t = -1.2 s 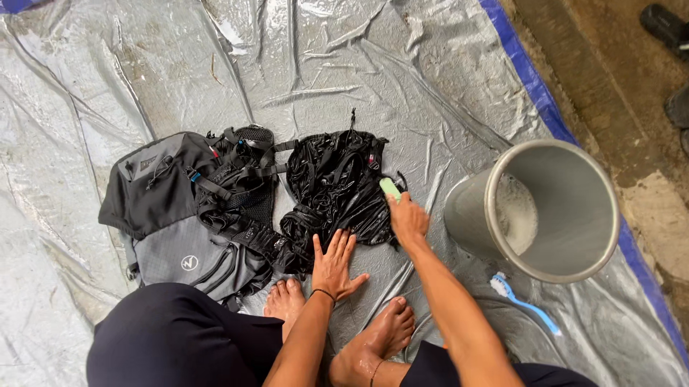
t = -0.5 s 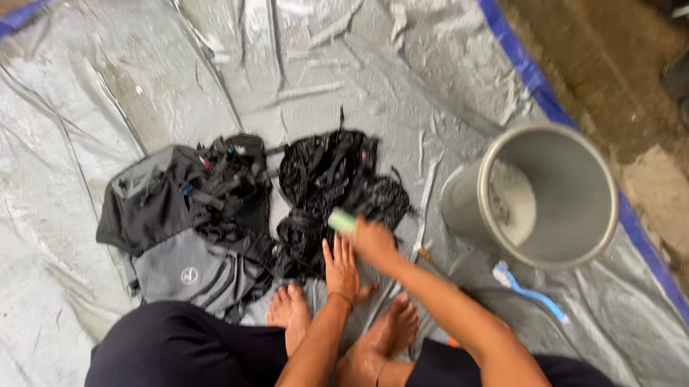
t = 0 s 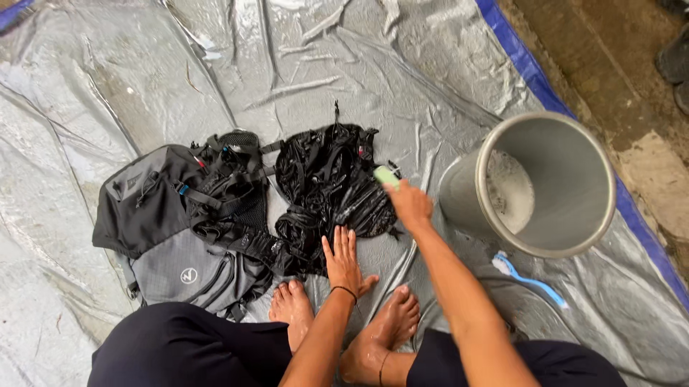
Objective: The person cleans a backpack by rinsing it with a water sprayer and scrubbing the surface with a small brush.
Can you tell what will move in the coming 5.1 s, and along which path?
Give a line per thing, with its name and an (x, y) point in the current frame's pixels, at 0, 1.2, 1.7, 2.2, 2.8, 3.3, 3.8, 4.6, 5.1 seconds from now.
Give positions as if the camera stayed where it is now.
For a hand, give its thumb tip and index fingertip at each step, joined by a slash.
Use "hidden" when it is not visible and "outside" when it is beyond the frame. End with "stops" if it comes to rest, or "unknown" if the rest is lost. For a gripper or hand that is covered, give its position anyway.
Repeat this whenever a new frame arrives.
light green scrub brush: (388, 178) (356, 226) (407, 195) (417, 233) (370, 233) (400, 181) (374, 197) (529, 166) (521, 203)
left hand: (378, 281)/(353, 236) (379, 280)/(358, 235) (379, 280)/(359, 235) (381, 278)/(360, 233) (380, 279)/(360, 234) (360, 263)/(346, 230) (343, 249)/(321, 231) (343, 270)/(330, 240) (336, 262)/(326, 244)
right hand: (379, 196)/(394, 200) (359, 233)/(379, 218) (400, 207)/(422, 205) (434, 237)/(439, 232) (378, 235)/(391, 220) (396, 195)/(413, 199) (378, 218)/(395, 211) (523, 192)/(536, 203) (516, 213)/(506, 198)

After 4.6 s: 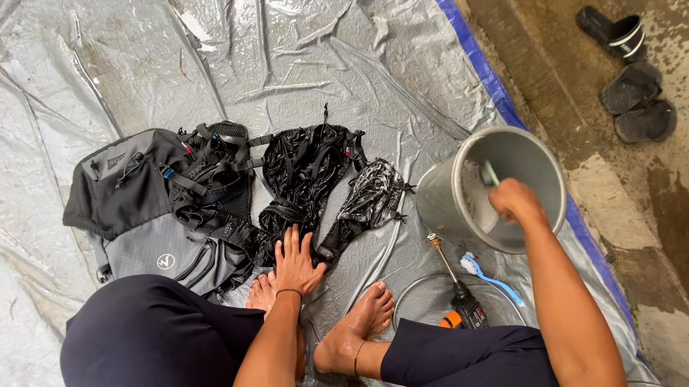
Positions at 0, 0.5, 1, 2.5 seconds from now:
light green scrub brush: (491, 176) (484, 209) (346, 233) (356, 229)
right hand: (486, 199)/(497, 210) (480, 217)/(471, 204) (352, 241)/(359, 256) (347, 251)/(364, 254)

